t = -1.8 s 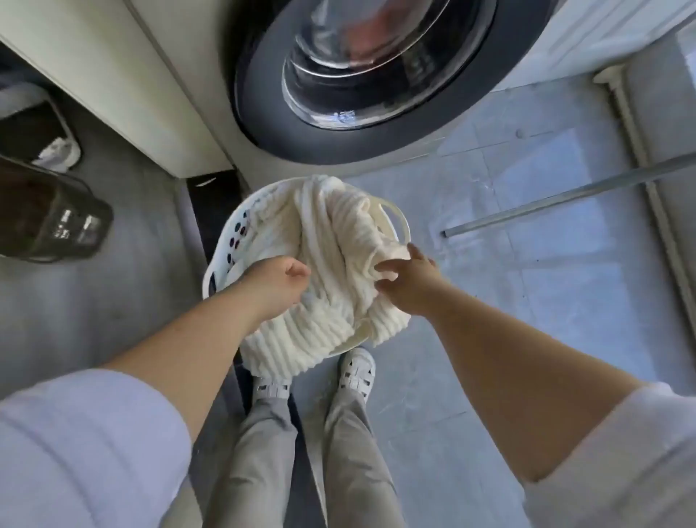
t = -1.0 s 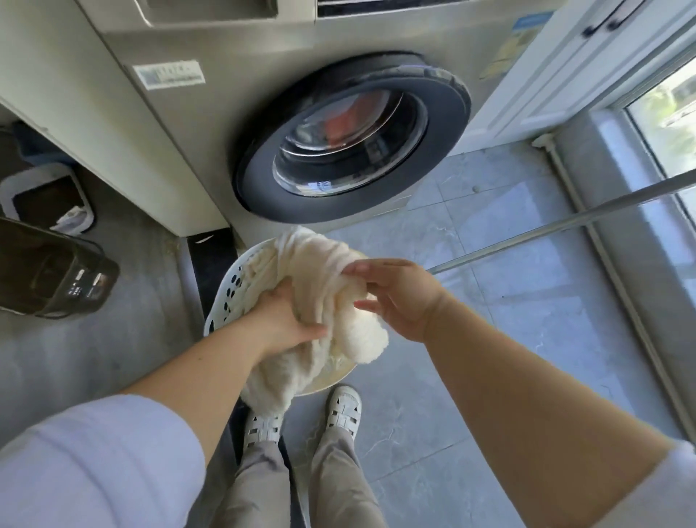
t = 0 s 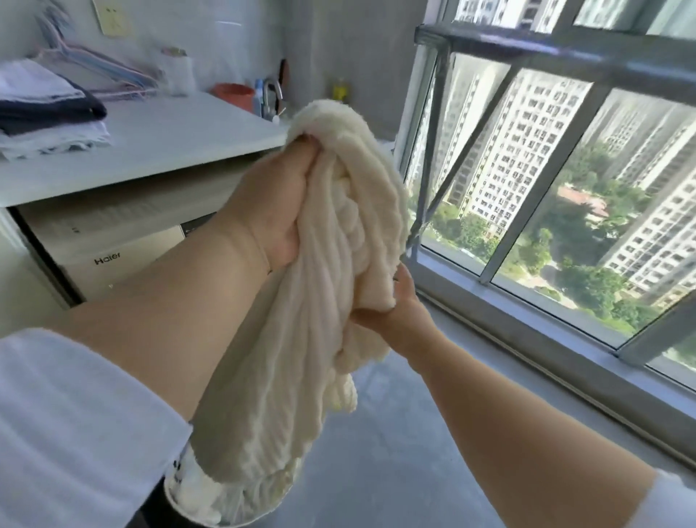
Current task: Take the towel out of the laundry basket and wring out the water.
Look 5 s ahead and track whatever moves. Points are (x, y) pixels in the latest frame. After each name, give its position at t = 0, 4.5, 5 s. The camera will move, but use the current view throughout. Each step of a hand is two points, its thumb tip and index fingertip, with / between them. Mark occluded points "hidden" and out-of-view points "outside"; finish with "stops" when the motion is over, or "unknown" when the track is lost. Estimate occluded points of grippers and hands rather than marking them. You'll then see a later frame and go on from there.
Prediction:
cream ribbed towel: (310, 299) (613, 224) outside
right hand: (347, 311)/(386, 260) outside unknown

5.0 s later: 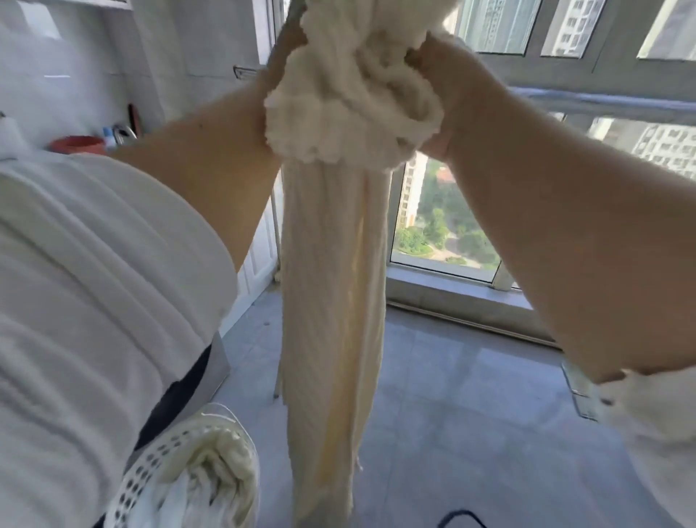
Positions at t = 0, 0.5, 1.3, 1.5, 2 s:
cream ribbed towel: (359, 183) (426, 178) (566, 220) (522, 225) (436, 185)

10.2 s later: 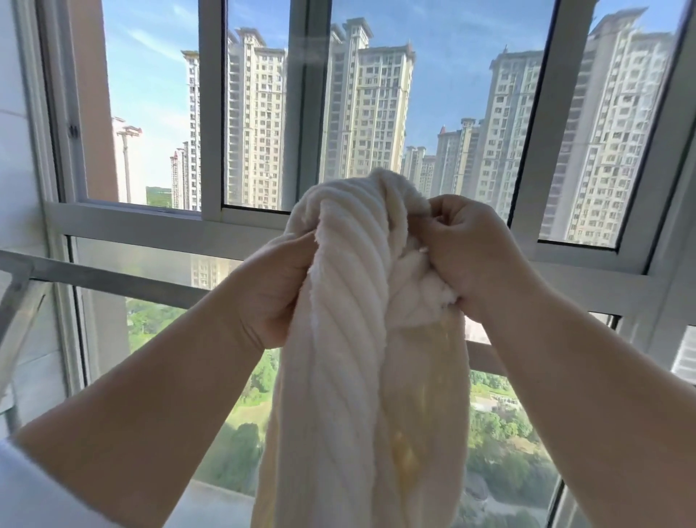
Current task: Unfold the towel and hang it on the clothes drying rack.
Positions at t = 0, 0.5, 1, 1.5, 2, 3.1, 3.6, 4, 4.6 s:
cream ribbed towel: (364, 354) (398, 385) (345, 396) (250, 378) (221, 369) (134, 356) (133, 349) (350, 436) (350, 436)
right hand: (404, 214)/(401, 225) (450, 244)/(443, 229) (404, 307)/(400, 318) (222, 207)/(196, 153) (222, 236)/(205, 234) (68, 262)/(90, 272) (71, 214)/(78, 221) (191, 242)/(198, 241) (489, 299)/(493, 309)

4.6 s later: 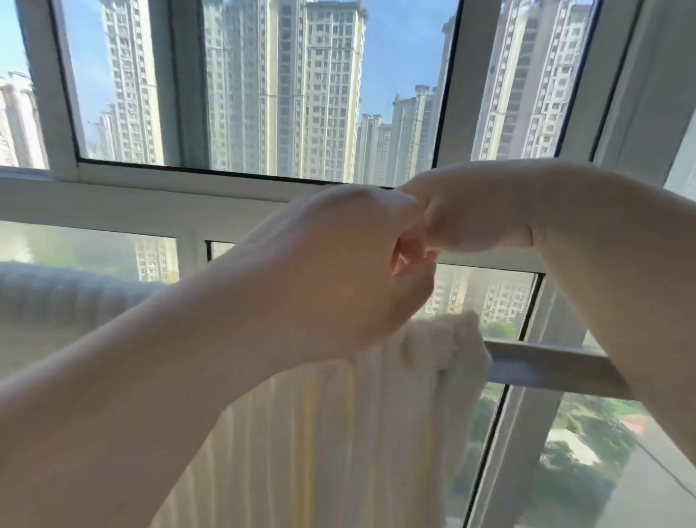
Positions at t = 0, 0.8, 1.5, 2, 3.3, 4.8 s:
cream ribbed towel: (315, 419) (361, 527) outside outside outside outside
left hand: (444, 261)/(432, 262) (586, 401)/(480, 350) (643, 273)/(669, 297) outside outside outside
right hand: (375, 261)/(376, 274) (467, 375)/(432, 343) outside (668, 264)/(649, 279) outside outside

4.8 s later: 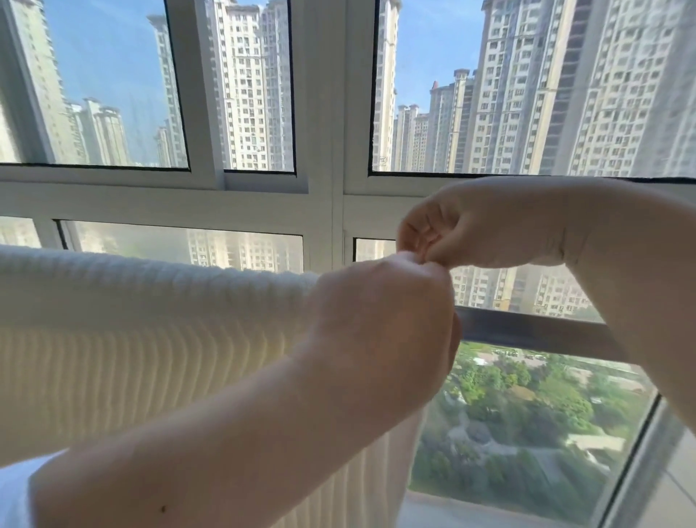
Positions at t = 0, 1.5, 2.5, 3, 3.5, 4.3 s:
cream ribbed towel: (196, 359) outside outside outside outside (194, 469)
left hand: (449, 294)/(429, 310) outside outside outside outside outside
right hand: (417, 276)/(408, 284) outside outside outside outside outside

